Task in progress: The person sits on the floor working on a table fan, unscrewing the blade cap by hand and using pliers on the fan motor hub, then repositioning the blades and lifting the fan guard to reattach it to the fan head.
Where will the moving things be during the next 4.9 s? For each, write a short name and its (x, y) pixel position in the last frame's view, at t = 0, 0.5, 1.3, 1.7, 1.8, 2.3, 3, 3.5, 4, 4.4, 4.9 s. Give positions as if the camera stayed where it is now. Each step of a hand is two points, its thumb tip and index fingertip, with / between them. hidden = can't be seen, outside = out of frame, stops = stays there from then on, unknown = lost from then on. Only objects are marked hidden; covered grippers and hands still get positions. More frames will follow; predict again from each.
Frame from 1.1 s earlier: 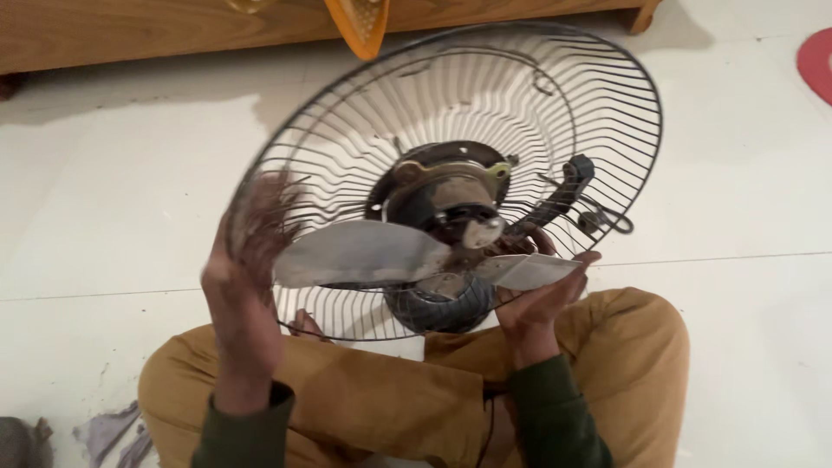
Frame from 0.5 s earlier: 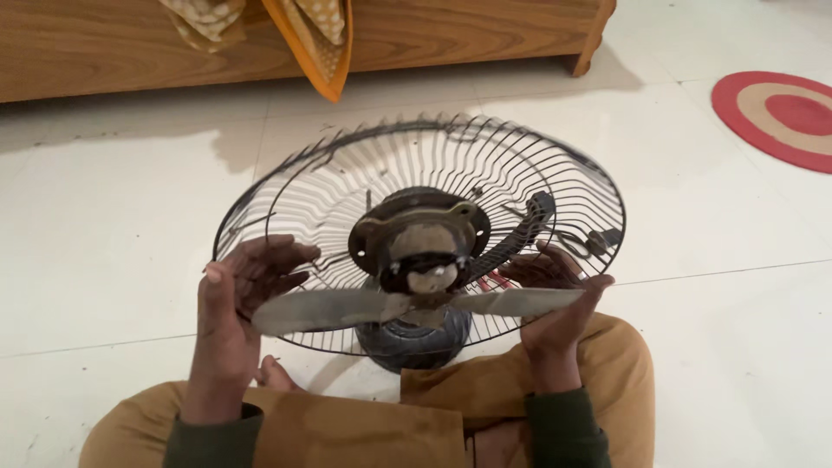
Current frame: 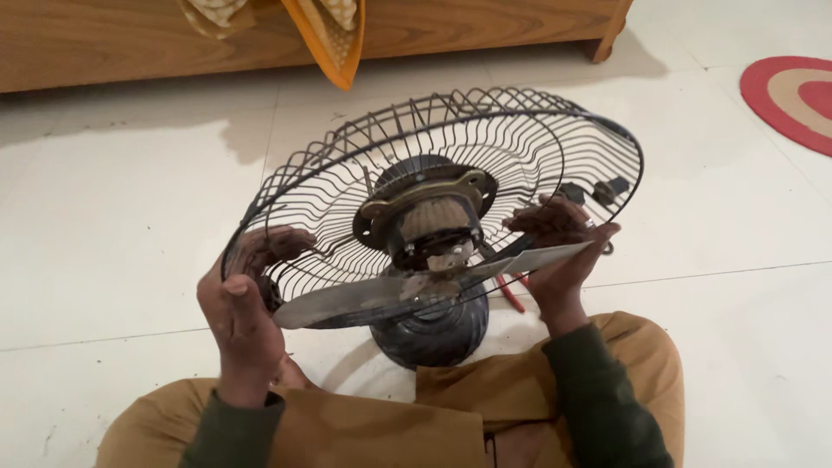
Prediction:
wire fan guard with motor and blades: (429, 218) (418, 220) (415, 223) (391, 226) (381, 225) (392, 211) (360, 221) (353, 230) (363, 263) (394, 316) (401, 324)
left hand: (236, 276)/(288, 236) (257, 248)/(288, 247) (293, 275)/(287, 276) (254, 287)/(269, 292) (249, 293)/(265, 297) (297, 283)/(289, 280) (250, 290)/(254, 289) (232, 298)/(242, 296) (245, 366)/(257, 363) (231, 374)/(231, 325) (545, 100)/(548, 100)
right hand: (620, 228)/(549, 202) (608, 232)/(545, 205) (563, 187)/(516, 174) (558, 188)/(512, 158) (547, 180)/(508, 152) (496, 158)/(479, 150) (487, 169)/(453, 166) (490, 173)/(453, 173) (491, 177)/(452, 187) (486, 194)/(451, 204) (494, 203)/(466, 212)

